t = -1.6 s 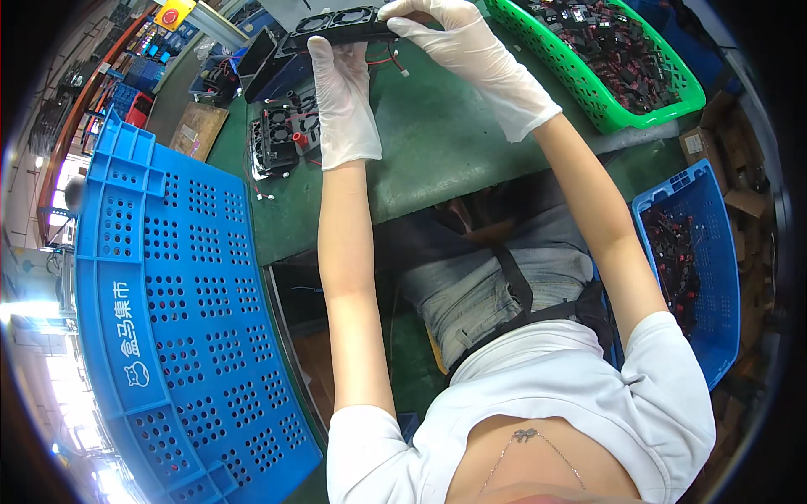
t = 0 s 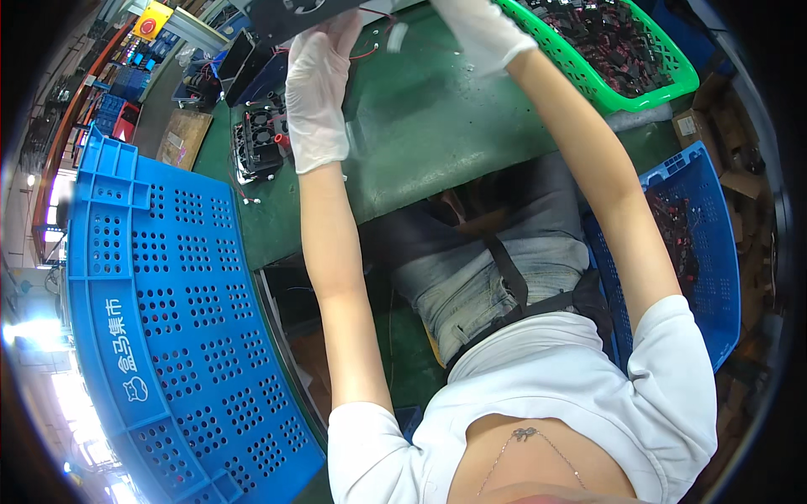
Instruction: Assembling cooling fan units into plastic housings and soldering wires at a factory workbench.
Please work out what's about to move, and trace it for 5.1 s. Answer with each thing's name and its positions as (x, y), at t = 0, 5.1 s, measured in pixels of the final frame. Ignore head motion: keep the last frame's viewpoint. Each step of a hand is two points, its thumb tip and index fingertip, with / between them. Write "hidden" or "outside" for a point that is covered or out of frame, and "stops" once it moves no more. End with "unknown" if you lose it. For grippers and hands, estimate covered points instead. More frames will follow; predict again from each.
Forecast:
black dual-fan panel with red terminal: (303, 13) (382, 75)
left hand: (296, 36)/(312, 8) (373, 51)/(374, 49)

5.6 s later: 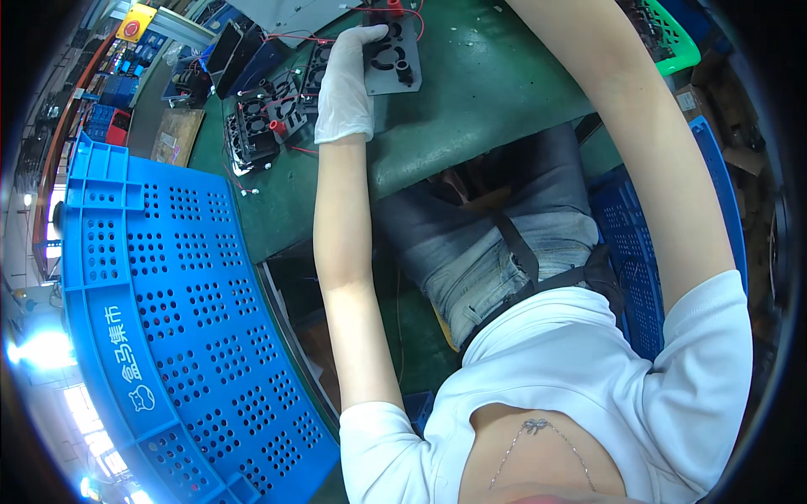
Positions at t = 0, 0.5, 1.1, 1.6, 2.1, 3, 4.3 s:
black dual-fan panel with red terminal: (391, 53) (398, 50) (405, 45) (437, 46) hidden hidden hidden
black dual-fan panel with red terminal: (315, 73) (315, 73) (315, 73) (315, 73) (306, 58) (297, 42) (414, 39)
left hand: (378, 30)/(384, 28) (390, 25)/(377, 11) (402, 18)/outside (411, 23)/outside (347, 57)/(313, 54) (277, 46)/(296, 39) (399, 23)/(417, 21)

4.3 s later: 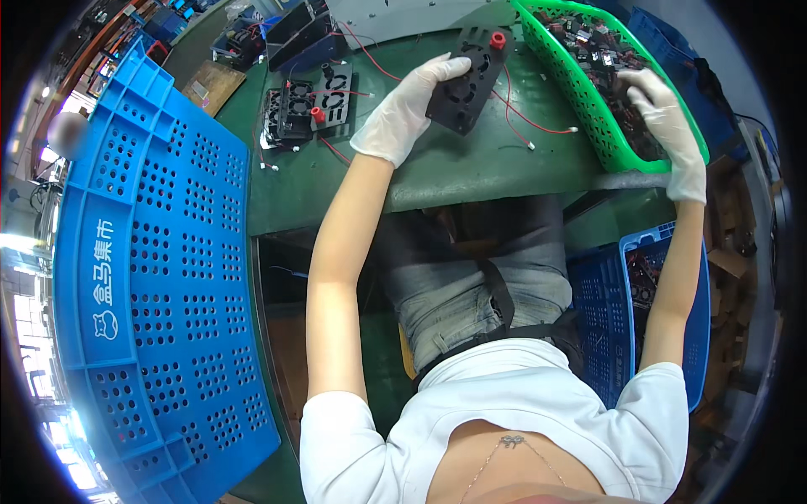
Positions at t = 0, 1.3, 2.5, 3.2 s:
black dual-fan panel with red terminal: (469, 79) (426, 94) (424, 89) (434, 88)
small black and red connector module: (627, 86) hidden (448, 68) (453, 61)
left hand: (460, 61)/(473, 64) (429, 78)/(436, 80) (430, 99)/(433, 74) (439, 80)/(436, 59)
right hand: (625, 94)/(613, 80) (455, 52)/(431, 49) (438, 82)/(440, 64) (447, 45)/(440, 49)

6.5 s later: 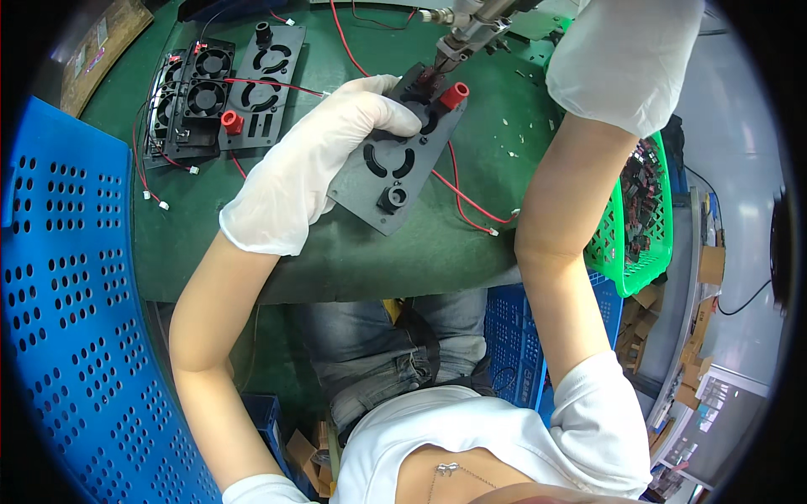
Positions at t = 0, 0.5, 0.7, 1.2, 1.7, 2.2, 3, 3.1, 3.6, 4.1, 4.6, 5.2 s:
black dual-fan panel with red terminal: (401, 151) (441, 178) (474, 186) (479, 230) (646, 344) hidden hidden hidden hidden hidden hidden hidden
black dual-fan panel with red terminal: (262, 86) (262, 86) (262, 86) (262, 86) (262, 86) (259, 54) outside outside (353, 3) (367, 23) stops
small black and red connector module: (429, 83) (491, 111) (510, 122) (534, 182) (694, 337) hidden hidden hidden hidden hidden hidden hidden
small black and red connector module: hidden hidden hidden hidden hidden hidden hidden (640, 185) (441, 38) (453, 59) (455, 61) (437, 64)
left hand: (410, 124)/(414, 105) (471, 180)/(477, 117) (484, 202)/(482, 108) (485, 235)/(489, 110) outside (288, 57)/(233, 52) outside outside outside (329, 15)/outside (316, 13)/outside (311, 13)/outside

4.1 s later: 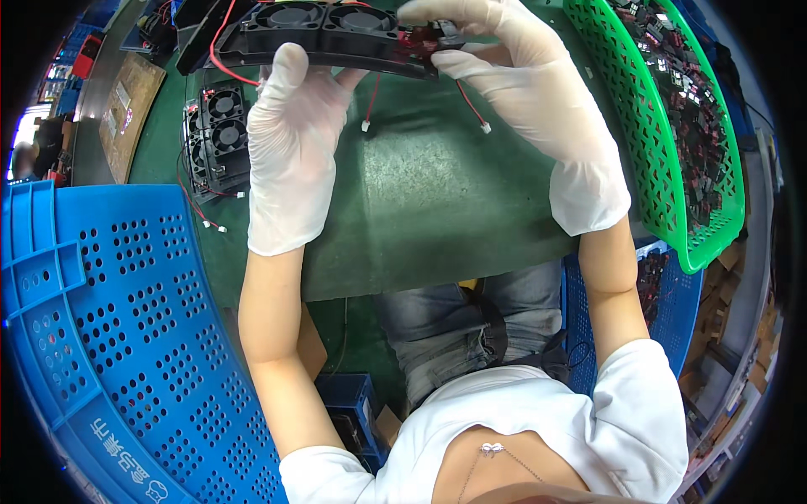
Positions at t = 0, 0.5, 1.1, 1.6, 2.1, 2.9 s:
black dual-fan panel with red terminal: (325, 35) (338, 39) (334, 44) (336, 46) (339, 52) (367, 30)
small black and red connector module: (431, 35) (427, 39) (413, 47) (408, 49) (407, 60) (471, 15)
left hand: (278, 50)/(301, 5) (266, 53)/(292, 10) (265, 53)/(289, 14) (260, 49)/(288, 19) (262, 50)/(288, 22) (305, 89)/(312, 45)
right hand: (434, 59)/(414, 22) (423, 52)/(424, 5) (408, 50)/(413, 15) (415, 78)/(416, 19) (416, 73)/(417, 25) outside

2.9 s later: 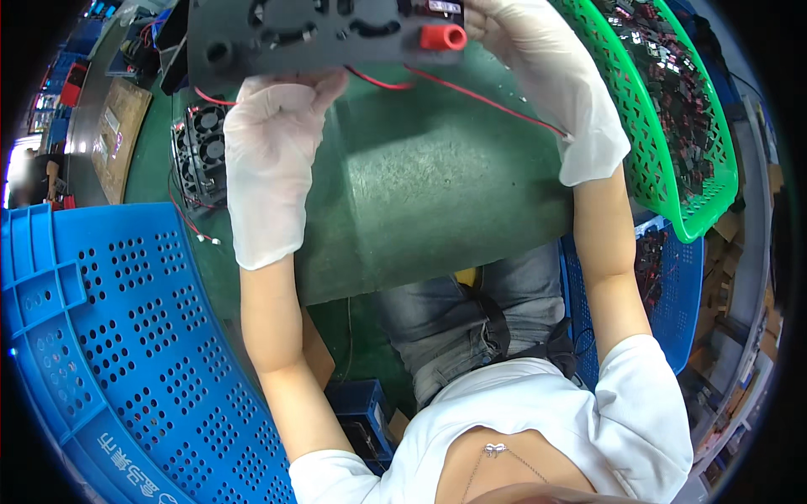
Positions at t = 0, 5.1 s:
black dual-fan panel with red terminal: (328, 31) (376, 132)
small black and red connector module: (435, 8) (374, 65)
left hand: (283, 97)/(286, 54) (373, 88)/(375, 75)

